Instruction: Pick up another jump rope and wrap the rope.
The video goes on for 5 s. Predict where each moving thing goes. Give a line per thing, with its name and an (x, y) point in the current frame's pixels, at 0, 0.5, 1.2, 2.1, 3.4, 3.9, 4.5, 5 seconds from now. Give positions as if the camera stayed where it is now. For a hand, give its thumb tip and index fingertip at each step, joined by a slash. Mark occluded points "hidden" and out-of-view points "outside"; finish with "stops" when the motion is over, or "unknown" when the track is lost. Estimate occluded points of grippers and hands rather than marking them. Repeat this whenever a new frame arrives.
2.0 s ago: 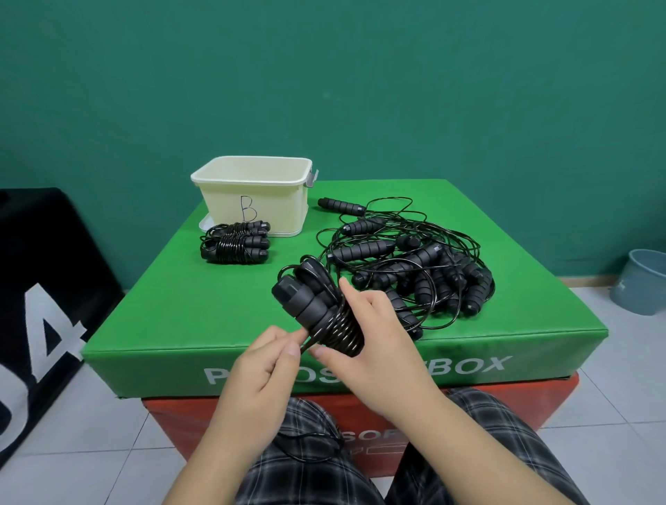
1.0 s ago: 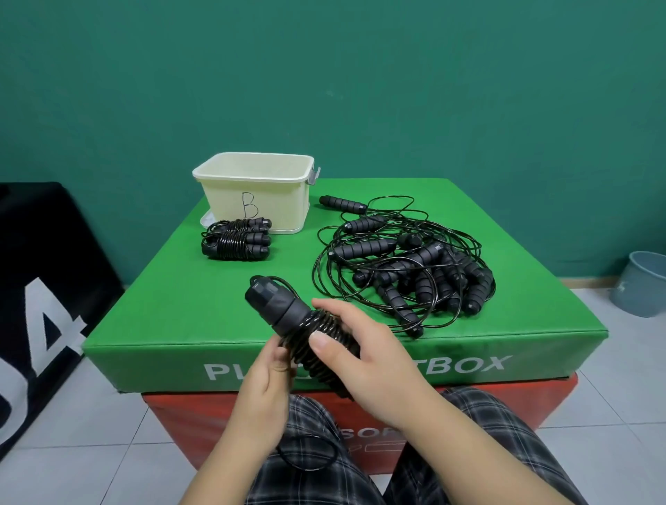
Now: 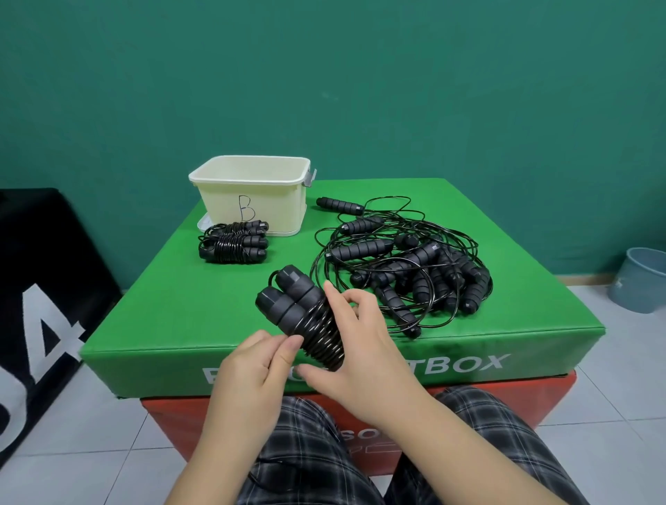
black jump rope wrapped around its handles: (312, 323) (315, 325) (320, 334) (320, 324) (302, 354) (321, 333) (304, 366) (309, 361)
left hand: (296, 336)/(300, 370) (298, 344)/(308, 363) (286, 334)/(288, 339) (306, 336)/(316, 344) (278, 324)/(286, 367) (306, 342)/(302, 369) (304, 329)/(303, 320) (319, 364)/(305, 317)
right hand: (289, 365)/(322, 272) (296, 357)/(329, 273) (322, 333)/(318, 313) (310, 344)/(317, 282) (311, 323)/(301, 299) (296, 358)/(327, 287) (306, 347)/(286, 314) (308, 333)/(306, 300)

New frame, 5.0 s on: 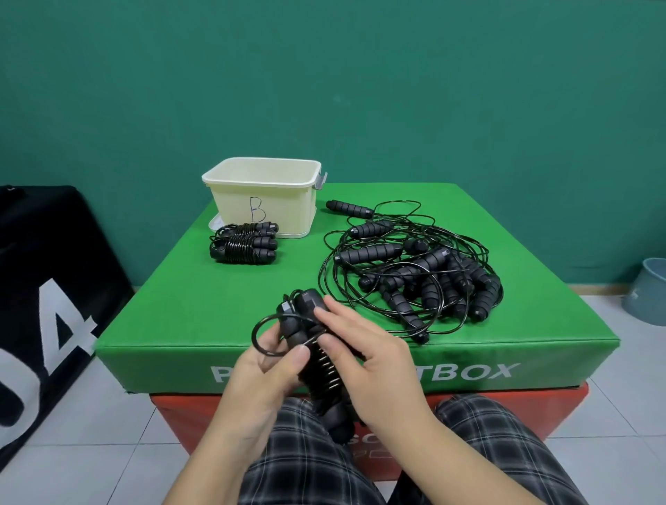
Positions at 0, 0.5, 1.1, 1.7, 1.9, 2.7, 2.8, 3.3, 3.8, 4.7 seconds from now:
black jump rope wrapped around its handles: (317, 364) (335, 383) (349, 378) (325, 335) (320, 330) (337, 319) (338, 319) (335, 316) (335, 320) (322, 323)
left hand: (327, 368)/(314, 320) (356, 352)/(319, 314) (364, 355)/(339, 324) (343, 311)/(320, 297) (338, 306)/(316, 294) (332, 306)/(325, 306) (332, 298)/(325, 300) (325, 292)/(318, 296) (324, 299)/(321, 295) (304, 297)/(299, 297)
right hand: (317, 336)/(315, 303) (360, 322)/(346, 323) (379, 334)/(374, 292) (336, 302)/(358, 270) (332, 302)/(356, 267) (345, 305)/(346, 289) (343, 305)/(345, 289) (340, 304)/(341, 292) (336, 305)/(331, 292) (321, 322)/(342, 301)

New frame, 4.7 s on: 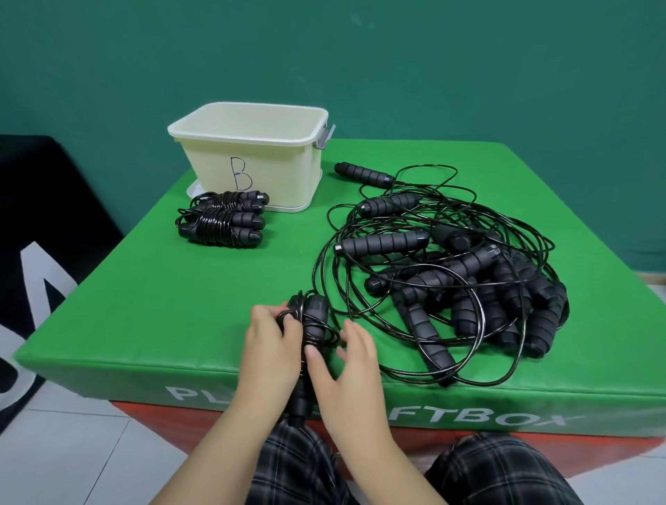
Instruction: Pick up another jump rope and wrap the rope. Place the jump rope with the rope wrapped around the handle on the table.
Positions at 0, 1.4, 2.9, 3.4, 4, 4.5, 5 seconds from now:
black jump rope wrapped around its handles: (308, 344) (311, 310) (301, 309) (287, 304) (234, 274) (220, 254) (211, 248)
left hand: (285, 307)/(281, 304) (273, 288)/(275, 292) (279, 289)/(264, 330) (248, 292)/(259, 339) (191, 261)/(207, 266) (183, 237)/(196, 233) (177, 242)/(211, 261)
right hand: (305, 346)/(340, 312) (288, 324)/(315, 263) (274, 328)/(321, 265) (265, 321)/(308, 273) (320, 293)/(319, 283) (326, 292)/(321, 283) (330, 291)/(322, 283)

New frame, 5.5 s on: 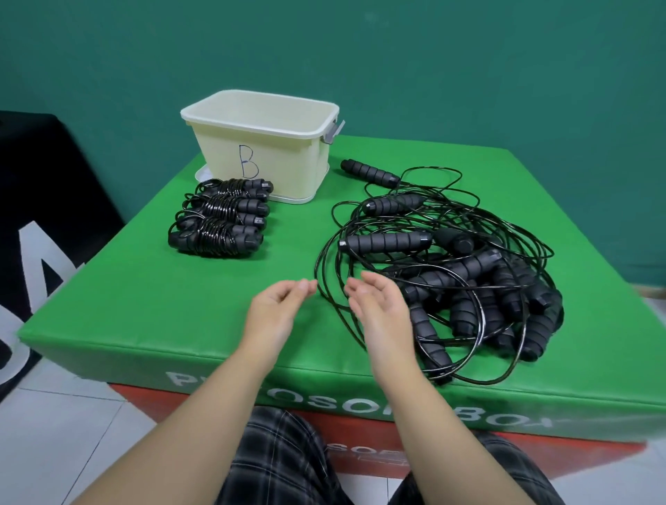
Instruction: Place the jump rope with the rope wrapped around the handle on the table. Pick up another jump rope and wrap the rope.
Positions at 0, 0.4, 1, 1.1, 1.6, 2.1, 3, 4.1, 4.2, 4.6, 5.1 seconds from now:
loose black jump rope with foam handles: (394, 204) (394, 204) (394, 204) (394, 204) (394, 204) (394, 204) (394, 204) (394, 204) (394, 204) (405, 188) (393, 153)
left hand: (309, 281)/(318, 286) (319, 285)/(310, 295) (325, 274)/(335, 289) (341, 271)/(346, 271) (405, 232)/(371, 212) (463, 252)/(456, 240) (470, 273)/(448, 248) (366, 229)/(373, 224) (371, 211)/(382, 204) (395, 156)/(431, 140) (405, 73)/outside
right hand: (353, 287)/(355, 274) (471, 218)/(466, 205) (430, 253)/(443, 227) (434, 251)/(444, 228) (436, 285)/(451, 231) (544, 175)/(527, 187) (472, 243)/(484, 244) (507, 239)/(490, 233) (485, 232)/(471, 229) (441, 258)/(435, 243) (490, 237)/(481, 237)

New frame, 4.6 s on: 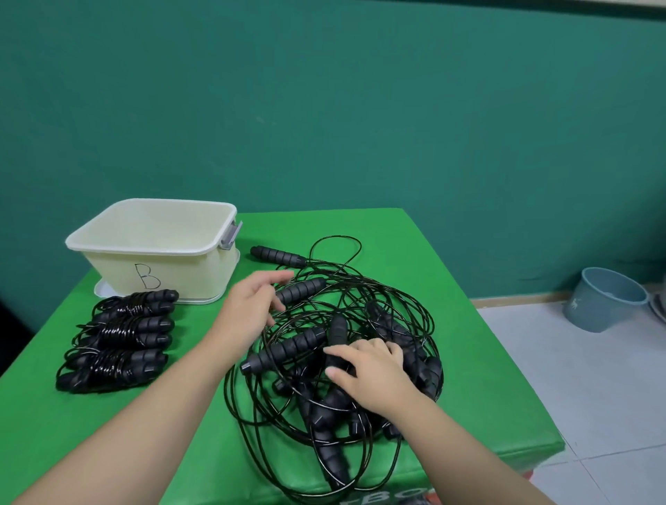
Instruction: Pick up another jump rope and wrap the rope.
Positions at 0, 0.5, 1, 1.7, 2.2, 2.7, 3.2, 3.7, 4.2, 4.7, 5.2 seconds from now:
loose black jump rope with foam handles: (297, 289) (273, 272) (276, 249) (296, 149) (295, 191) (286, 163) (319, 144) (327, 189) (307, 84) (313, 183) (311, 168)
left hand: (267, 289)/(295, 271) (247, 246)/(250, 188) (186, 185)/(192, 90) outside/(244, 76) (311, 165)/(318, 206) outside/(229, 38) outside/(209, 71) (319, 176)/(327, 190) (253, 44)/(272, 74) (207, 61)/(243, 89) (148, 28)/(187, 52)
right hand: (325, 364)/(324, 344) (356, 347)/(355, 339) (377, 266)/(381, 279) (339, 97)/(335, 140) (296, 102)/(282, 137) (298, 202)/(312, 231) (314, 143)/(326, 180) (303, 135)/(319, 166) (363, 103)/(360, 130) (368, 29)/(352, 17) (420, 15)/(400, 1)

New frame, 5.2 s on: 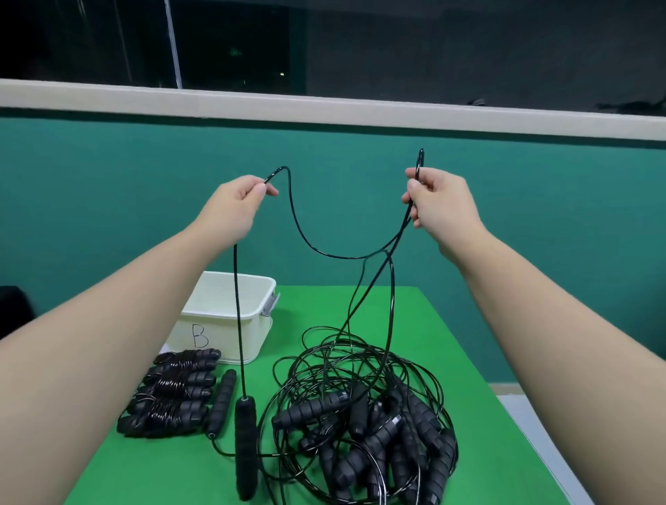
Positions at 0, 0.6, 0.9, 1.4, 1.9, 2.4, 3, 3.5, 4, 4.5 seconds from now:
loose black jump rope with foam handles: (343, 257) (330, 283) (345, 287) (336, 303) (332, 279) (303, 251) (319, 231) (312, 226) (285, 241) (279, 298)
left hand: (260, 184)/(278, 194) (335, 291)/(325, 287) (356, 289)/(328, 290) (347, 347)/(321, 331) (335, 293)/(323, 316) (334, 205)/(327, 225) (354, 146)/(354, 184) (338, 107)/(341, 148) (303, 141)/(307, 183) (330, 230)/(329, 257)
right hand: (416, 180)/(404, 170) (379, 195)/(370, 191) (378, 206)/(371, 202) (379, 209)/(369, 202) (395, 219)/(386, 224) (361, 276)/(356, 276) (316, 250)/(308, 246) (354, 315)/(368, 301) (344, 308)/(339, 322) (361, 228)/(352, 242)

